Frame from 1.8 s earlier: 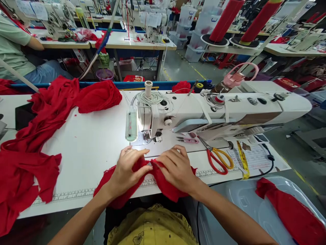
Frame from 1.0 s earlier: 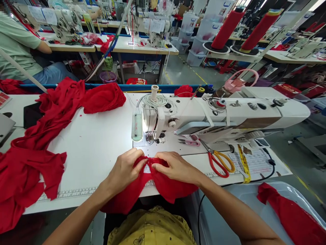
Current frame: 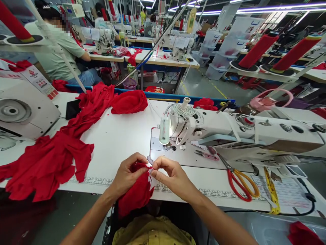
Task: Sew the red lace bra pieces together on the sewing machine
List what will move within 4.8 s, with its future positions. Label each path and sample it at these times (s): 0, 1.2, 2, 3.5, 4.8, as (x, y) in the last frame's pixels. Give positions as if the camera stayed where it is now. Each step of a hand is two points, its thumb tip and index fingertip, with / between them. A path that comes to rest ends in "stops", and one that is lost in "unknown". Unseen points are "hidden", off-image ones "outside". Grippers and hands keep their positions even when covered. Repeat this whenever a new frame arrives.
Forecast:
red lace bra: (138, 191) (105, 151) (107, 137) (132, 146) (135, 152)
left hand: (148, 165)/(146, 166) (133, 132)/(137, 133) (128, 151)/(135, 150) (150, 156)/(151, 157) (161, 166)/(158, 160)
right hand: (150, 170)/(153, 172) (132, 142)/(136, 148) (137, 145)/(135, 149) (156, 160)/(155, 161) (151, 177)/(153, 172)

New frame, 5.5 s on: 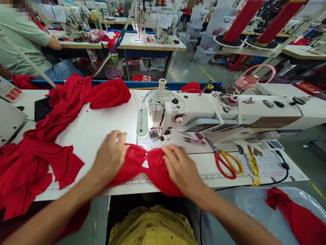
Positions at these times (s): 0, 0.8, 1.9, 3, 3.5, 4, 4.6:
red lace bra: (145, 167) (150, 165) (154, 165) (152, 162) stops
left hand: (132, 146)/(129, 140) (149, 169)/(151, 155) (149, 168)/(151, 154) (150, 164)/(151, 151) stops
right hand: (166, 156)/(159, 149) (159, 158)/(154, 150) (203, 138)/(202, 137) (162, 158)/(156, 151) (160, 158)/(155, 149) (161, 158)/(155, 150) (161, 155)/(155, 148)

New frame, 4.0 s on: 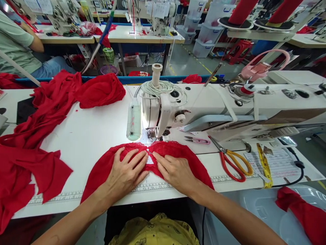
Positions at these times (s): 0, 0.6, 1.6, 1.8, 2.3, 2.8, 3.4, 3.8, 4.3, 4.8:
red lace bra: (150, 165) (149, 165) (148, 168) (149, 168) (148, 166) (148, 167) (150, 169) (149, 168) (130, 190) (98, 228)
left hand: (148, 168)/(150, 156) (148, 167)/(150, 156) (143, 165)/(147, 158) (145, 162)/(149, 158) (142, 165)/(148, 153) (141, 164)/(147, 155) (138, 157)/(143, 153) (136, 147)/(140, 143) (130, 159)/(129, 167) (106, 188)/(105, 189)
right hand: (159, 162)/(153, 153) (160, 159)/(153, 151) (167, 158)/(162, 157) (153, 158)/(152, 159) (151, 164)/(151, 152) (151, 163)/(150, 151) (201, 135)/(198, 139) (169, 148)/(161, 142) (131, 242)/(132, 230) (101, 206)/(106, 201)

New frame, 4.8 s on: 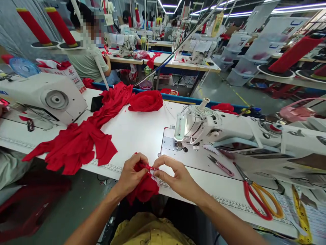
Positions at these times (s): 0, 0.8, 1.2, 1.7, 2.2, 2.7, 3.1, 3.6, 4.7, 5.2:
red lace bra: (144, 186) (138, 189) (139, 188) (142, 188) (127, 170) (137, 144) (140, 136) (142, 133) stops
left hand: (146, 166)/(147, 166) (141, 171)/(144, 176) (146, 170)/(148, 170) (149, 165)/(151, 169) (140, 139)/(140, 143) (166, 155)/(170, 156) (166, 151)/(173, 155) (167, 148)/(174, 152) (167, 149)/(173, 147) unknown
right hand: (152, 171)/(153, 171) (143, 171)/(144, 174) (154, 167)/(141, 168) (157, 169)/(151, 170) (137, 139)/(141, 146) (175, 153)/(170, 157) (178, 155)/(174, 153) (181, 155)/(175, 149) (183, 153)/(179, 151) (183, 152)/(177, 146)

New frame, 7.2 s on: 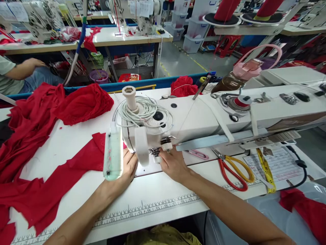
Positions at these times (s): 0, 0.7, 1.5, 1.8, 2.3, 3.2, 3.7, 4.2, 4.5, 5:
red lace bra: (83, 161) (81, 159) outside (145, 202) (142, 192) (142, 188) stops
left hand: (136, 158)/(142, 150) (127, 154)/(128, 153) outside/(80, 224) (120, 179)/(126, 165) (152, 203)/(150, 181) (138, 184)/(135, 166) (139, 184)/(135, 165) (138, 187)/(131, 165) stops
right hand: (159, 149)/(153, 150) (153, 154)/(156, 162) (159, 217)/(160, 215) (161, 181)/(154, 176) (153, 177)/(147, 179) (143, 186)/(144, 169) (146, 189)/(145, 166) (152, 193)/(146, 165) stops

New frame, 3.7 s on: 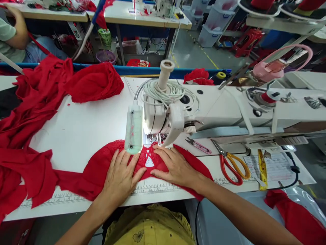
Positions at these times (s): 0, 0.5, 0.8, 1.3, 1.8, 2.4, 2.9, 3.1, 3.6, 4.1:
left hand: (143, 166)/(141, 149) (142, 169)/(137, 148) (142, 169)/(138, 148) (141, 168)/(139, 148) (143, 164)/(149, 156) (143, 164)/(149, 155) (145, 165)/(141, 146) (144, 165)/(140, 145) (144, 165)/(140, 145) (141, 159)/(139, 144)
right hand: (151, 171)/(151, 151) (155, 176)/(152, 150) (155, 175)/(152, 150) (154, 175)/(151, 152) (152, 168)/(150, 159) (153, 169)/(151, 157) (152, 172)/(150, 153) (153, 171)/(150, 152) (153, 172)/(150, 152) (173, 155)/(165, 146)

